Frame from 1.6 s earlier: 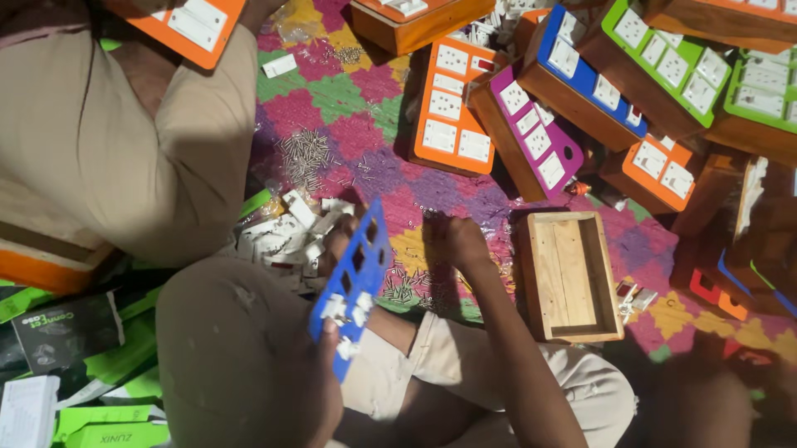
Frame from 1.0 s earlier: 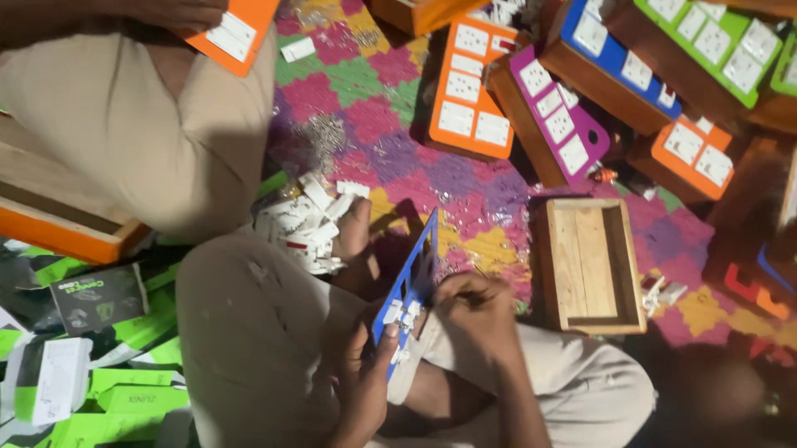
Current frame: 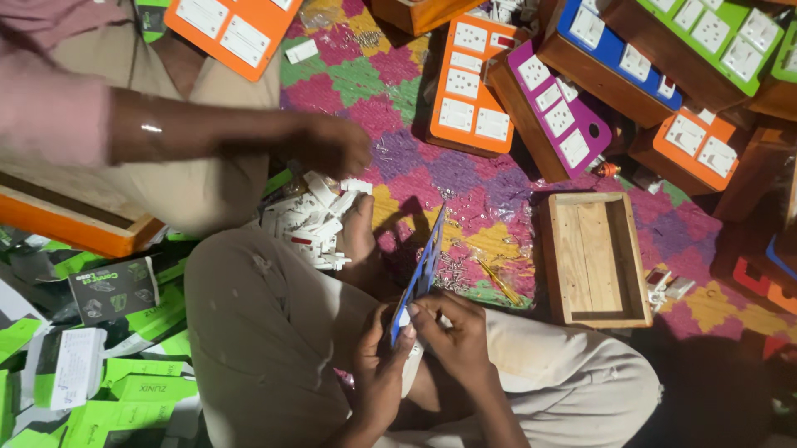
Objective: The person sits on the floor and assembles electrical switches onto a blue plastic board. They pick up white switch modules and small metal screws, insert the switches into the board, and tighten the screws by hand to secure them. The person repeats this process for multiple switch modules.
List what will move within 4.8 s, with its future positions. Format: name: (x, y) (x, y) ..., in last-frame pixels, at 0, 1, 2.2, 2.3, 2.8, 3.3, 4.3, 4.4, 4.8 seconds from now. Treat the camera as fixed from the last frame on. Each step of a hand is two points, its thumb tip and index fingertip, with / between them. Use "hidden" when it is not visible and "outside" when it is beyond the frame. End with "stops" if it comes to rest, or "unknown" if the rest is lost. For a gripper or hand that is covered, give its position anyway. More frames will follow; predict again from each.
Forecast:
blue plastic switch board: (418, 276) (426, 273) (430, 275) (426, 274) (430, 345) (406, 340) (439, 355) (439, 355) (436, 360)
narrow white switch module: hidden hidden hidden hidden hidden hidden (421, 356) (424, 360) (426, 393)
left hand: (411, 331)/(410, 310) (421, 322)/(418, 301) (423, 326)/(425, 307) (416, 328)/(413, 302) (401, 414)/(412, 405) (333, 283)/(332, 271) (408, 352)/(427, 335) (408, 360)/(424, 339) (413, 425)/(410, 403)
right hand: (415, 310)/(416, 308) (423, 290)/(420, 298) (423, 300)/(430, 307) (419, 300)/(422, 307) (585, 292)/(572, 301) (474, 318)/(483, 306) (430, 368)/(421, 362) (435, 372)/(422, 379) (437, 387)/(433, 372)

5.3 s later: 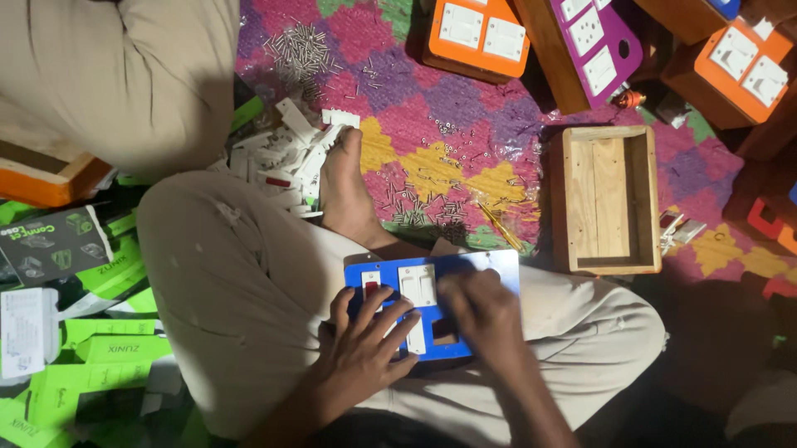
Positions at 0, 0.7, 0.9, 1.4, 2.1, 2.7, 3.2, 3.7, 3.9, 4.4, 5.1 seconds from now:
blue plastic switch board: (433, 305) (435, 305) (430, 307) (437, 308) (442, 307) (438, 307) (383, 239) (391, 233) (394, 230) (389, 228) (360, 195)
narrow white switch module: (415, 333) (417, 335) (418, 333) (418, 338) (419, 341) (418, 335) (364, 265) (378, 264) (380, 262) (376, 259) (354, 244)
left hand: (414, 354)/(416, 315) (413, 358)/(405, 317) (412, 355)/(404, 317) (410, 359)/(404, 323) (413, 354)/(406, 318) (400, 355)/(410, 315) (360, 302)/(376, 274) (372, 296)/(378, 276) (375, 286)/(376, 269) (373, 291)/(382, 270) (354, 274)/(363, 251)
right hand: (449, 290)/(446, 282) (406, 205)/(397, 193) (432, 212)/(420, 206) (442, 330)/(437, 324) (422, 328)/(426, 319) (487, 159)/(487, 154) (463, 150)/(465, 149) (412, 273)/(410, 262) (406, 267)/(404, 256) (400, 275)/(407, 253) (470, 205)/(469, 192)

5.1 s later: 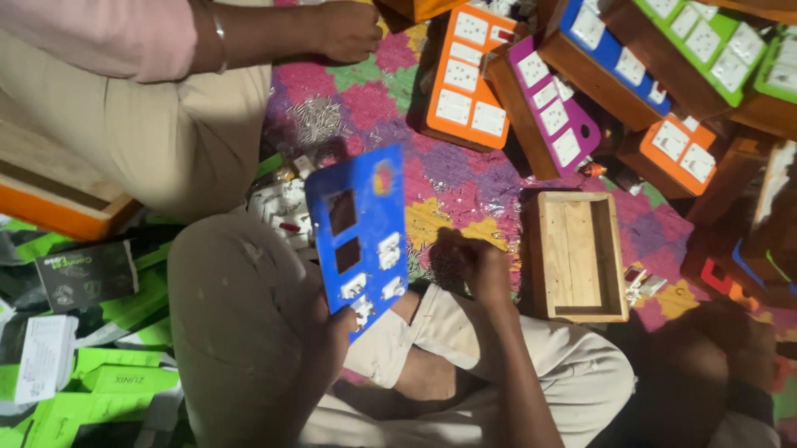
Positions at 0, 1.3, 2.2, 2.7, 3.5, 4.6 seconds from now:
blue plastic switch board: (361, 241) (387, 256) (384, 262) (388, 261) (393, 258) (399, 261)
narrow white switch module: (354, 286) (377, 285) (376, 293) (378, 293) (383, 292) (388, 297)
left hand: (352, 314)/(361, 293) (374, 303)/(376, 291) (374, 321)/(379, 305) (375, 320)/(377, 316) (380, 321)/(387, 306) (384, 327)/(392, 311)
right hand: (460, 254)/(459, 242) (456, 224)/(452, 220) (395, 288)/(395, 284) (396, 292)/(399, 289) (400, 292)/(399, 282) (402, 293)/(403, 295)

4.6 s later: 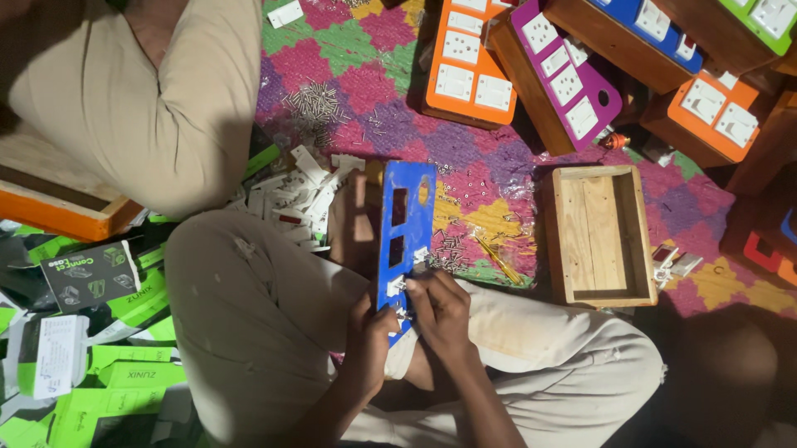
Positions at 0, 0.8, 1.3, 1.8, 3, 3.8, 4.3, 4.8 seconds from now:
blue plastic switch board: (406, 249) (393, 250) (394, 250) (384, 252) (414, 283) (413, 287) (414, 289) (429, 269)
narrow white switch module: (396, 286) (386, 283) (386, 283) (379, 281) (404, 311) (410, 318) (412, 319) (398, 299)
left hand: (393, 317)/(401, 300) (384, 315)/(388, 308) (386, 313)/(387, 305) (381, 310)/(381, 279) (399, 350)/(415, 317) (399, 357)/(410, 321) (400, 353)/(410, 327) (375, 344)/(392, 312)
right hand: (410, 282)/(412, 284) (439, 297)/(426, 254) (443, 298)/(424, 254) (452, 279)/(440, 258) (497, 218)/(498, 222) (431, 346)/(423, 334) (422, 355)/(420, 344) (499, 180)/(496, 177)

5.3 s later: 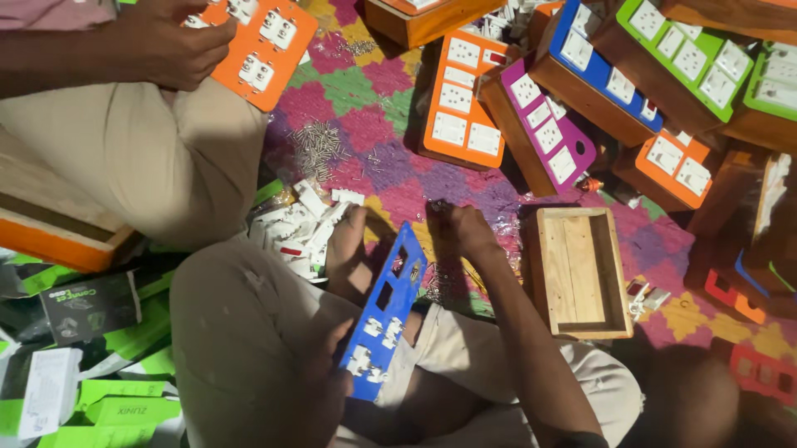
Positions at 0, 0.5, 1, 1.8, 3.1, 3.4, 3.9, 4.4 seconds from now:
blue plastic switch board: (385, 311) (393, 308) (398, 308) (401, 300) (414, 309) (414, 314) (410, 304) (425, 308)
narrow white switch module: (372, 327) (384, 326) (391, 327) hidden hidden hidden hidden hidden
left hand: (360, 373)/(363, 329) (364, 384)/(367, 331) (379, 375)/(377, 320) (378, 383)/(379, 329) (395, 388)/(391, 338) (400, 388)/(397, 340) (391, 387)/(390, 333) (405, 384)/(411, 334)
right hand: (444, 231)/(448, 220) (438, 224)/(438, 216) (456, 223)/(450, 217) (394, 338)/(395, 325) (416, 327)/(409, 330) (415, 330)/(410, 329) (410, 324)/(407, 329) (453, 321)/(427, 323)

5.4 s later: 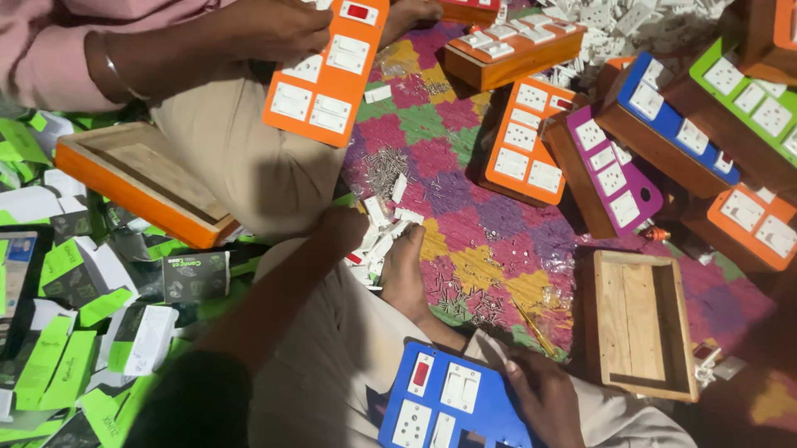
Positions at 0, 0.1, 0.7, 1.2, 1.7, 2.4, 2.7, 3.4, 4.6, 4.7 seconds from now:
blue plastic switch board: (458, 404) (457, 405) (458, 424) (458, 422) (460, 423) (462, 424) (466, 425) (469, 425) (475, 430) (475, 430)
narrow white switch module: (442, 432) (439, 433) outside hidden hidden hidden outside stops
white five-pin socket module: hidden hidden (460, 434) outside outside outside outside outside outside outside
left hand: (353, 228)/(355, 219) (353, 229)/(355, 220) (457, 428)/(473, 412) (458, 447)/(476, 447) (460, 443)/(479, 439) outside/(471, 430) outside/(466, 430) outside/(464, 425) outside/(468, 438) outside/(469, 440)
right hand: (508, 365)/(513, 352) (505, 363)/(511, 354) (513, 359)/(517, 350) (509, 360)/(516, 352) (513, 359)/(518, 351) (517, 355)/(519, 343) (487, 299)/(487, 291) (473, 306)/(475, 300) outside outside

